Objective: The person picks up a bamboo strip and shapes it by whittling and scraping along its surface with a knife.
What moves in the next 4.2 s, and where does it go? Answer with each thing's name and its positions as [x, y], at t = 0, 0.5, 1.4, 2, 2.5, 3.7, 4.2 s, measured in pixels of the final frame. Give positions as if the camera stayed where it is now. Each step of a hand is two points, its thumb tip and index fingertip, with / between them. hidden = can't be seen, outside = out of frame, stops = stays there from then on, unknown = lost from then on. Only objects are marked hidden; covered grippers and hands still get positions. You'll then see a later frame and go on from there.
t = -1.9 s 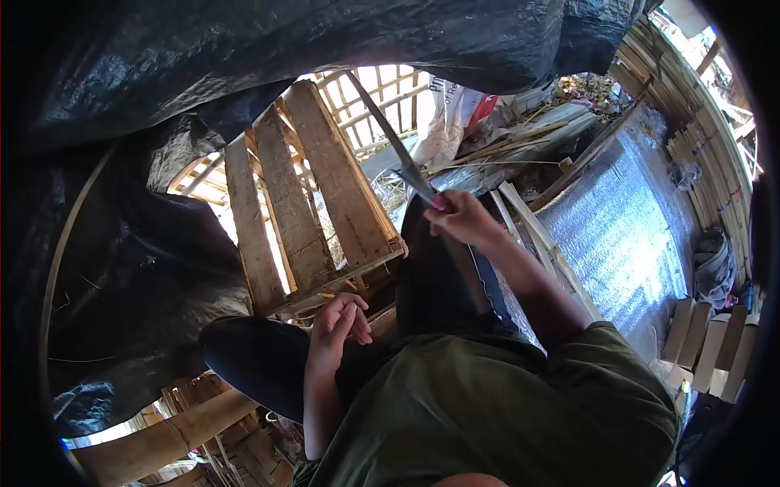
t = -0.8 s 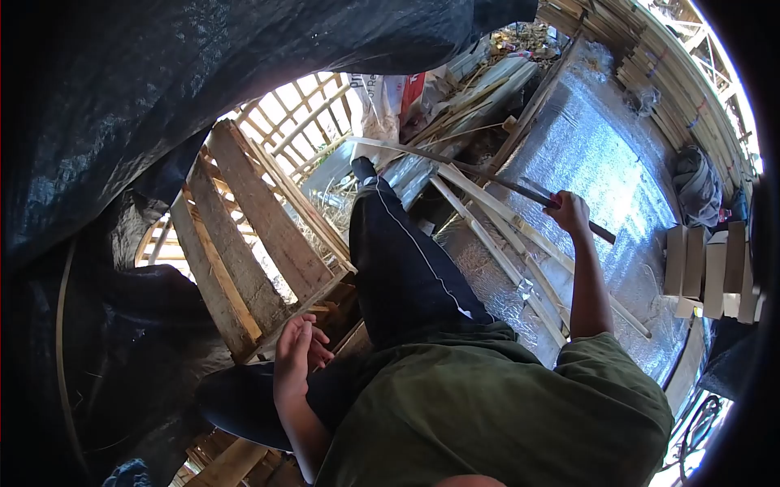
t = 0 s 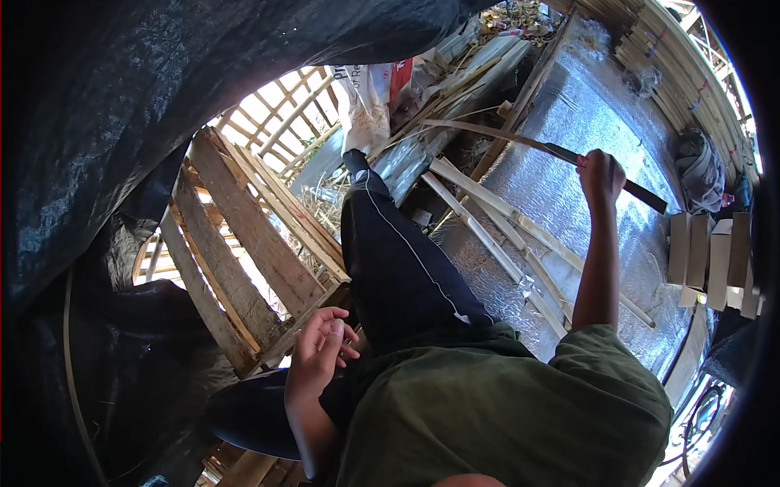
knife with pink handle: [573, 157] [514, 143] [513, 215] [521, 216] [509, 218] [437, 207] [421, 194]
dark brown bamboo strip: [548, 149] [507, 140] [497, 143] stops
long pale bamboo strip: [542, 236] [542, 236] [542, 236] [535, 234] [511, 233] [362, 278] [328, 295]
left hand: [340, 323]/[346, 315] [352, 329]/[357, 321] [357, 325]/[364, 319] [357, 330]/[364, 324] [377, 319]/[367, 293] [299, 278]/[294, 280] [224, 314]/[208, 316]
right hand: [579, 162]/[587, 164] [520, 144]/[523, 146] [512, 219]/[520, 213] [514, 227]/[525, 217] [506, 222]/[518, 221] [432, 216]/[439, 218] [414, 194]/[421, 192]

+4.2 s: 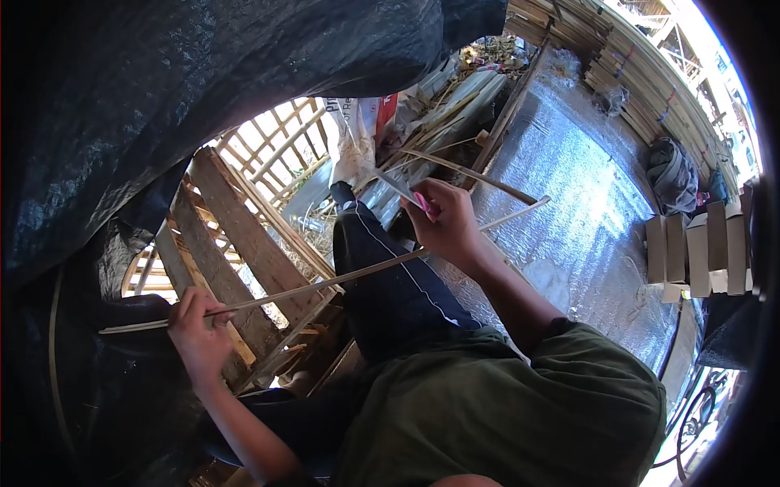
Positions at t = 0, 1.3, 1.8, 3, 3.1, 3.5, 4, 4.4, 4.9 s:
knife with pink handle: [413, 197] [350, 209] [330, 241] [357, 265] [360, 263] [333, 268] [296, 282] [292, 286] [271, 314]
long pale bamboo strip: [335, 281] [175, 337] [162, 340] [219, 248] [222, 246] [221, 275] [219, 291] [212, 310] [214, 330]
left hand: [229, 307]/[214, 308] [174, 378]/[174, 389] [179, 346]/[179, 353] [232, 248]/[223, 250] [231, 249]/[223, 251] [263, 341]/[259, 354] [286, 371]/[290, 373] [290, 376]/[282, 372] [303, 386]/[285, 376]
right hand: [408, 197]/[413, 196] [329, 207]/[336, 215] [316, 246]/[325, 256] [354, 276]/[365, 285] [357, 274]/[367, 285] [335, 276]/[350, 280] [298, 291]/[314, 293] [291, 293]/[307, 297] [272, 325]/[278, 300]

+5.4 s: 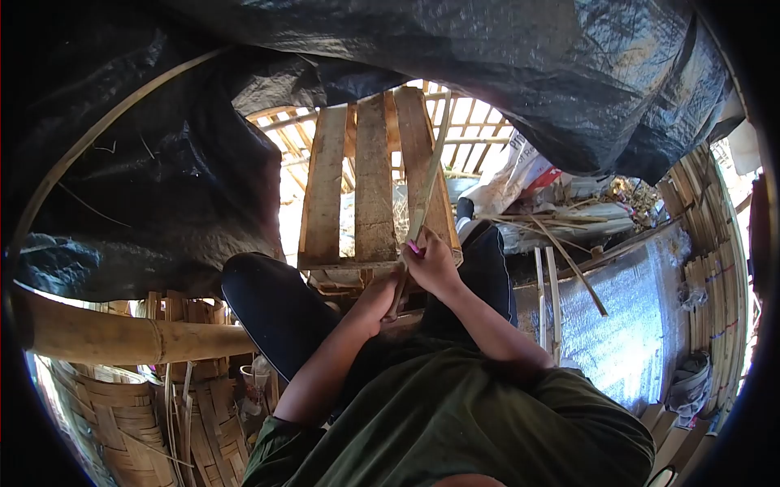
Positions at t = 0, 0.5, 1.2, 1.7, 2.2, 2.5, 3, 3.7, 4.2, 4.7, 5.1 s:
knife with pink handle: [411, 243] [436, 221] [441, 198] [405, 209] [407, 213] [399, 217] [392, 229] [406, 217] [400, 218] [396, 224] [375, 260]
long pale bamboo strip: [427, 195] [417, 207] [412, 188] [409, 197] [408, 200] [405, 201] [404, 202] [403, 208] [399, 213] stops
left hand: [398, 266]/[407, 290] [394, 269]/[401, 286] [376, 263]/[386, 281] [367, 272]/[377, 292] [367, 281]/[377, 300] [366, 280]/[375, 299] stops
right hand: [408, 245]/[415, 233] [443, 234]/[436, 238] [446, 206]/[439, 220] [411, 209]/[425, 229] [414, 214]/[431, 236] [405, 220]/[419, 243] [404, 227]/[417, 247] [414, 219]/[427, 243] [410, 220]/[419, 246] [407, 227]/[417, 249] [387, 258]/[396, 275]

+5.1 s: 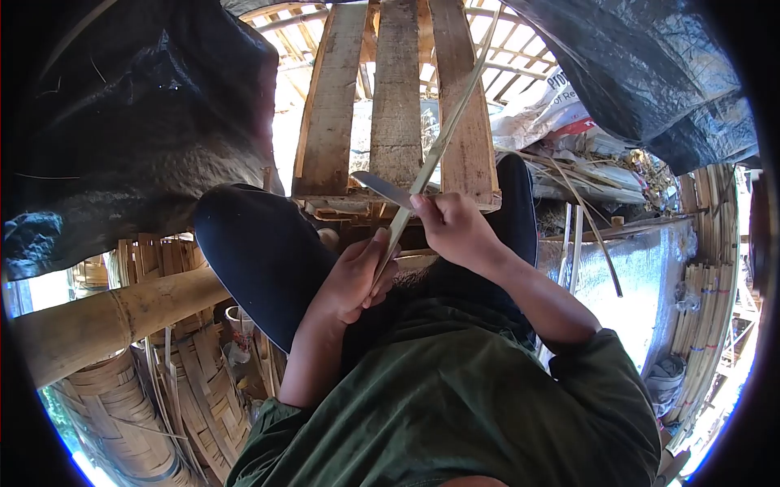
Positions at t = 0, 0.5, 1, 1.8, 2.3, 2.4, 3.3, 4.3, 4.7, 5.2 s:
knife with pink handle: [402, 198] [409, 193] [439, 156] [415, 199] [422, 174] [416, 176] [406, 196] [435, 149] [473, 102] [535, 118]
long pale bamboo strip: [439, 146] [442, 146] [445, 145] [456, 142] [449, 138] [447, 140] [444, 136] [439, 132] [433, 134] [432, 123]
right hand: [420, 199]/[427, 221] [423, 193]/[430, 219] [452, 166]/[456, 197] [410, 215]/[428, 230] [420, 190]/[428, 200] [422, 190]/[432, 201] [421, 194]/[439, 211] [444, 151]/[458, 184] [492, 117]/[499, 132] [516, 140]/[513, 147]

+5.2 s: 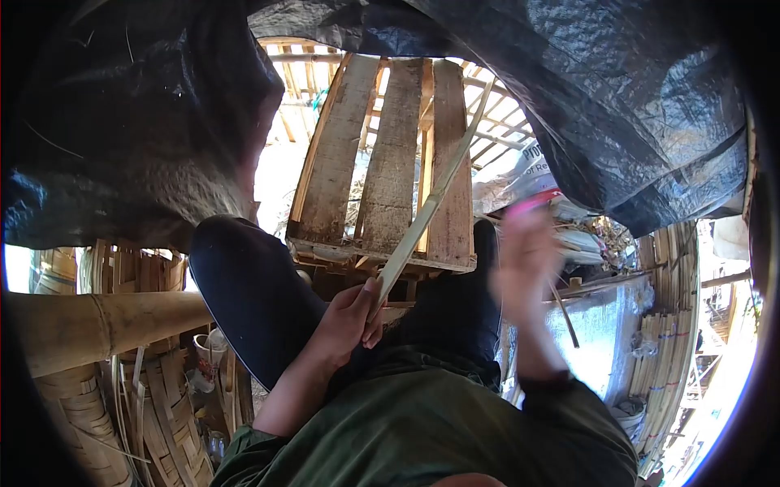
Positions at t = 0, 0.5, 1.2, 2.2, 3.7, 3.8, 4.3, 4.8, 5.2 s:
knife with pink handle: [526, 205] [417, 231] [415, 235] [428, 223] [423, 219] [403, 243] [407, 240] [428, 212] [423, 218]
long pale bamboo strip: [436, 195] [433, 190] [448, 183] [458, 184] [452, 186] [450, 189] [447, 191] [448, 179] [447, 173]
right hand: [509, 221]/[505, 226] [431, 237]/[434, 242] [431, 234]/[436, 252] [442, 219]/[446, 239] [436, 221]/[436, 240] [425, 237]/[428, 252] [420, 238]/[421, 254] [440, 220]/[442, 242] [435, 222]/[436, 242]

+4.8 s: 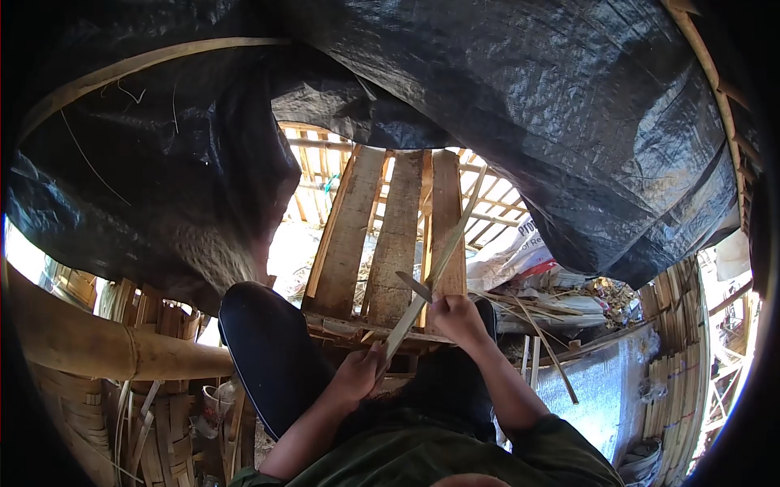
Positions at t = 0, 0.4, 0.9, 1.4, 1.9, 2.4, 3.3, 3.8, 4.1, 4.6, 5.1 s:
knife with pink handle: [424, 292] [420, 297] [412, 312] [417, 309] [414, 309] [401, 319] [417, 299] [410, 313] [387, 329] [383, 339] [387, 342]
long pale bamboo strip: [440, 264] [440, 259] [447, 260] [452, 265] [446, 263] [445, 259] [439, 276] [427, 287] [421, 292] [421, 294] [435, 295]
left hand: [379, 342]/[386, 370] [379, 341]/[388, 368] [379, 339]/[389, 365] [388, 339]/[397, 363] [383, 339]/[393, 364] [379, 338]/[387, 364] [383, 333]/[394, 355] [376, 338]/[392, 357] [372, 342]/[381, 363] [369, 346]/[377, 362] [382, 346]/[390, 358]
right hand: [435, 298]/[437, 317] [430, 300]/[432, 317] [424, 312]/[422, 327] [428, 312]/[427, 323] [425, 311]/[428, 324] [422, 322]/[426, 332] [422, 314]/[423, 318] [419, 317]/[424, 332] [412, 324]/[416, 339] [403, 336]/[406, 348] [408, 337]/[411, 358]

